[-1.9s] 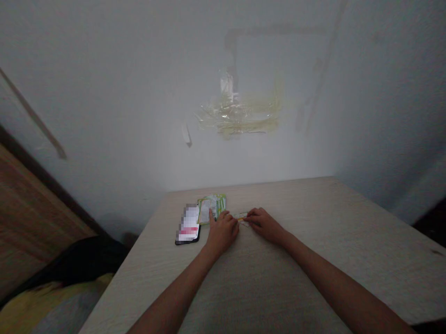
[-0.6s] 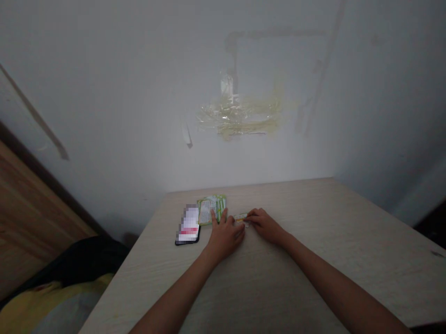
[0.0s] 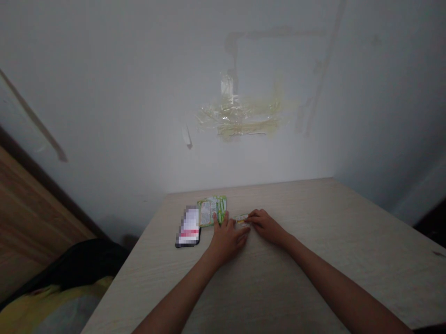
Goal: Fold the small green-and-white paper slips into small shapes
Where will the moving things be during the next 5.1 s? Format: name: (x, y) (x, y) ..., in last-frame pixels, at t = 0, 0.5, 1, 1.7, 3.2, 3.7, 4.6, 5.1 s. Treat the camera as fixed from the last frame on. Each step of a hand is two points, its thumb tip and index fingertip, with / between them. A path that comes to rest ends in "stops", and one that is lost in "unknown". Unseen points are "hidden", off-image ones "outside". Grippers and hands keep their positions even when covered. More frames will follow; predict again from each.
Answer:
left hand: (247, 237)/(250, 228) (244, 234)/(246, 225) (239, 228)/(237, 222) (239, 228)/(238, 223) (241, 231)/(239, 225) (242, 231)/(242, 226) (246, 234)/(251, 229) (243, 234)/(247, 228)

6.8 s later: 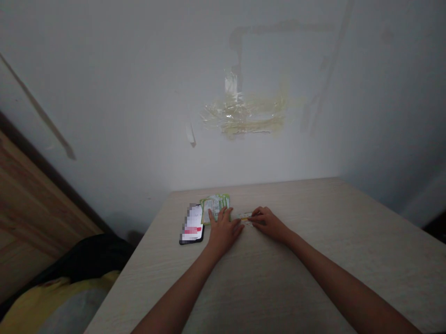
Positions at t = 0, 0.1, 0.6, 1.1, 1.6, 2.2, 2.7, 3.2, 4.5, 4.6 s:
left hand: (243, 226)/(241, 222) (243, 226)/(241, 222) (244, 226)/(242, 223) (247, 230)/(246, 224) (253, 238)/(253, 228) (248, 231)/(248, 226) (242, 227)/(242, 223) stops

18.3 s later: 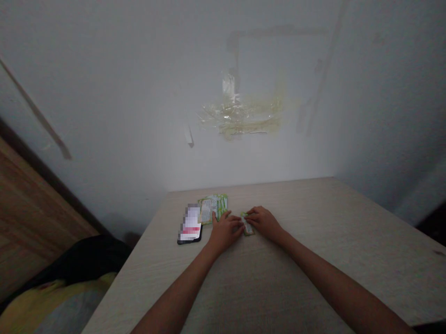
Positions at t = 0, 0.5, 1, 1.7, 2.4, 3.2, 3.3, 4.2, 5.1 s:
small green-and-white folded paper slip: (247, 225) (247, 224) (248, 223) (244, 217) stops
left hand: (244, 228)/(245, 227) (244, 228)/(244, 226) (242, 227)/(244, 225) (242, 224)/(244, 217) (241, 221)/(242, 218) (241, 221)/(242, 219) (241, 219)/(243, 218) (244, 227)/(243, 219) (245, 227)/(243, 219)
right hand: (248, 221)/(245, 220) (248, 219)/(243, 217) (249, 217)/(243, 212) (247, 219)/(243, 218) (246, 220)/(245, 222) (250, 227)/(245, 227) (250, 228)/(246, 229) (250, 225)/(246, 225) (249, 218)/(246, 217)

